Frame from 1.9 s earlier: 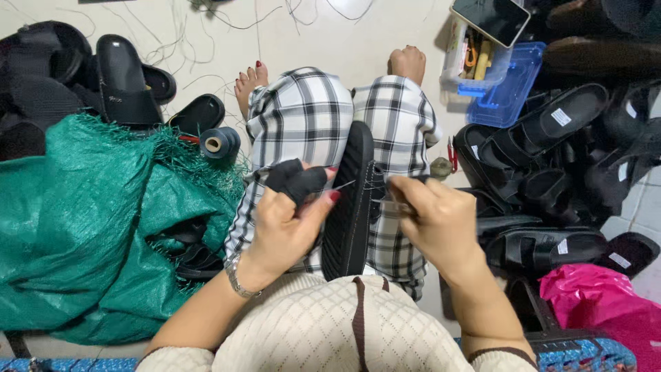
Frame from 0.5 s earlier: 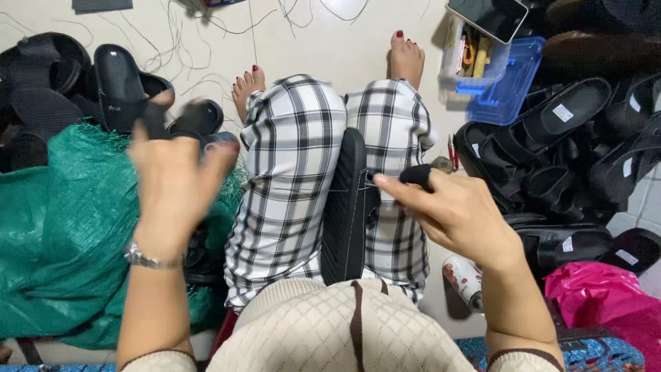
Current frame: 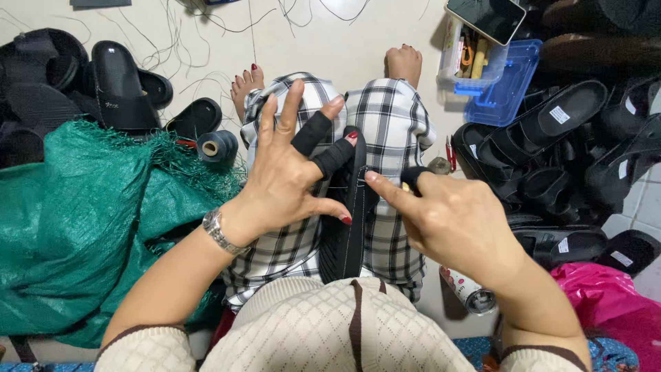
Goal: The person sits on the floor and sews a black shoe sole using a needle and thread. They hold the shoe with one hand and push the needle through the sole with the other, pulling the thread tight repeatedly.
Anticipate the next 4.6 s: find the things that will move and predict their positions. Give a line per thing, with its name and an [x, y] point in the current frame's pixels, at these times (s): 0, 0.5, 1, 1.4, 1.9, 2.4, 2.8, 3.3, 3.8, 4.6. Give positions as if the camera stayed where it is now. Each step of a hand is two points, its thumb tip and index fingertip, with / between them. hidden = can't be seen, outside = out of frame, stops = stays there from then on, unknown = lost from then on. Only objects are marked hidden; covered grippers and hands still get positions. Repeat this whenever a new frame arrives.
wooden-handled sewing awl: [401, 186] [372, 177] [421, 195] [413, 185] [423, 176] [435, 165] [429, 151] [399, 184] [380, 176] [369, 169]
strand of sewing thread: [339, 187] [339, 199] [370, 184] [364, 176] [365, 177] [368, 177] [360, 175] [344, 181] [335, 179] [348, 169]
left hand: [354, 222]/[358, 138] [322, 222]/[321, 207] [359, 215]/[320, 182] [334, 211]/[317, 168] [261, 170]/[232, 158] [344, 205]/[312, 201] [240, 176]/[228, 199] [349, 215]/[352, 128] [353, 217]/[342, 139] [360, 213]/[340, 187]
right hand: [409, 204]/[372, 176] [383, 191]/[386, 183] [460, 228]/[422, 186] [413, 189]/[405, 185] [486, 169]/[483, 142] [406, 166]/[398, 174] [427, 168]/[414, 134] [407, 191]/[374, 167] [396, 193]/[363, 166] [385, 176]/[378, 169]

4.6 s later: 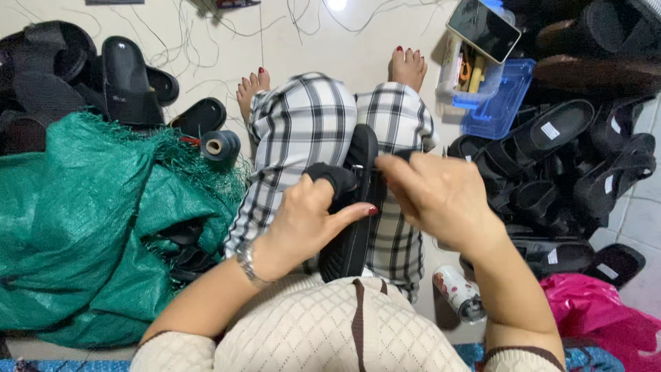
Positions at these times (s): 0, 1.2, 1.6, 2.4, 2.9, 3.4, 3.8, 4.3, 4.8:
wooden-handled sewing awl: [376, 169] [526, 148] [434, 192] [430, 175] [412, 173] [408, 172] [390, 169] stops
strand of sewing thread: [353, 172] [369, 167] [375, 178] [347, 173] [354, 171] [353, 172] [352, 172] [353, 181] [362, 173]
left hand: [364, 214]/[345, 188] [232, 139]/[194, 125] [343, 226]/[314, 224] [236, 137]/[207, 142] [355, 211]/[361, 134] [360, 212]/[364, 135] [365, 213]/[357, 144] [367, 215]/[347, 147] [339, 199]/[353, 184]
right hand: [390, 177]/[384, 170] [541, 145]/[524, 136] [395, 191]/[396, 183] [443, 181]/[416, 155] [419, 174]/[389, 158] [420, 171]/[388, 156] [427, 177]/[388, 155] [413, 169]/[375, 155] [399, 159]/[412, 166]

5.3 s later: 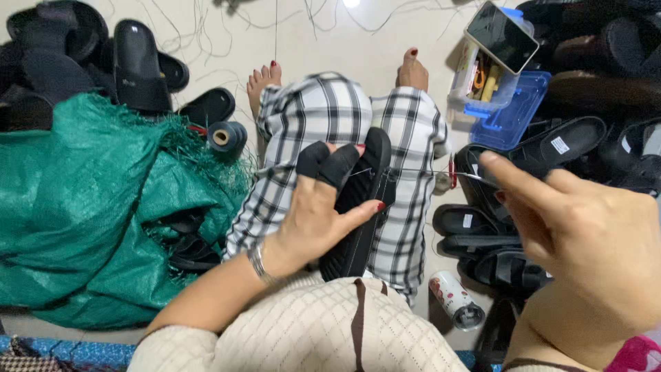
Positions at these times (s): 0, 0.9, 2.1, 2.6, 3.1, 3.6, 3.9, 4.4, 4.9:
black sandal: [359, 205] [360, 212] [360, 212] [361, 212] [360, 212] [358, 221] [366, 209] stops
wooden-handled sewing awl: [485, 182] [401, 194] [466, 135] [412, 186] [397, 179] stops
strand of sewing thread: [398, 172] [363, 173] [382, 179] [363, 172] [362, 172] [367, 186] [376, 182] stops
left hand: [376, 207]/[355, 157] [349, 183]/[337, 153] [283, 191]/[258, 198] [363, 217]/[375, 133] [374, 218]/[346, 156] [357, 217]/[365, 201] [381, 222]/[359, 206] [355, 195]/[359, 184] [354, 198]/[355, 187]
right hand: [492, 213]/[469, 160] [422, 185]/[422, 175] [436, 136]/[436, 127] [425, 196]/[396, 171] [419, 195]/[391, 168] [402, 189]/[405, 179] [415, 187]/[408, 169] [422, 192]/[405, 174] [431, 202]/[406, 175]

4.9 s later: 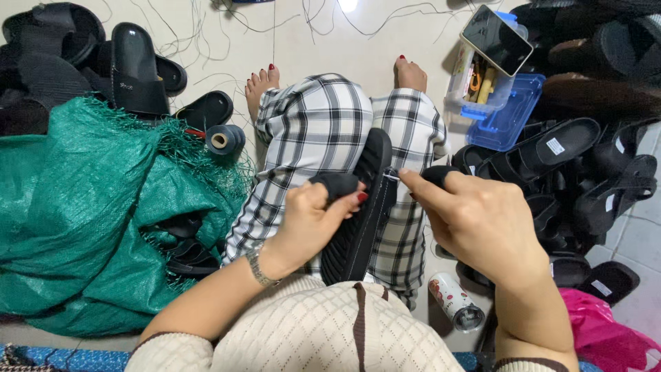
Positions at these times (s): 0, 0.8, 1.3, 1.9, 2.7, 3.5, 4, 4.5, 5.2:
wooden-handled sewing awl: [397, 179] [391, 179] [474, 205] [555, 181] [415, 196] [461, 210] [417, 198] [446, 149] hidden
red thread snips: hidden hidden [457, 175] [457, 175] [457, 175] [457, 175] [457, 175] [457, 175] [425, 160]
strand of sewing thread: [372, 182] [359, 175] [387, 179] [389, 186] [365, 179] [394, 181] [372, 185] [372, 183] [372, 179]
left hand: [354, 197]/[354, 186] [345, 178]/[347, 170] [369, 208]/[346, 166] [365, 216]/[348, 169] [356, 198]/[350, 171] [363, 222]/[355, 210] [347, 227]/[317, 244] [178, 171]/[156, 147] [294, 149]/[283, 117]
right hand: [431, 200]/[405, 174] [404, 187]/[394, 172] [480, 240]/[479, 195] [512, 180]/[566, 153] [435, 186]/[419, 167] [427, 206]/[419, 213] [389, 179]/[390, 188] [446, 153]/[441, 141] [427, 163]/[430, 159]

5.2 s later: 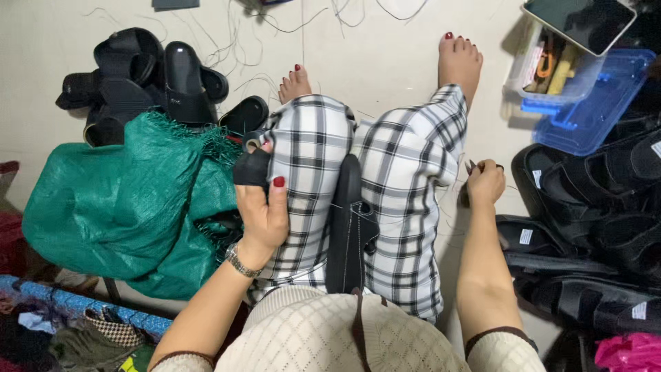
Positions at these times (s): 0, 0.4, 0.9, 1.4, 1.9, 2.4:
red thread snips: [471, 168] [472, 176] [433, 218] [333, 258] [318, 250] [345, 289]
strand of sewing thread: [362, 211] [361, 208] [369, 224] [375, 242] [377, 240] [337, 223]
left hand: [278, 179]/[269, 147] [310, 203]/[287, 170] [402, 306]/[397, 314] [411, 330]/[381, 330] [403, 328]/[379, 330] [288, 209]/[302, 230]
right hand: [480, 167]/[484, 163] [473, 177]/[480, 177] [463, 206]/[460, 171] [381, 227]/[383, 208] [374, 221]/[375, 207] [400, 228]/[402, 203]

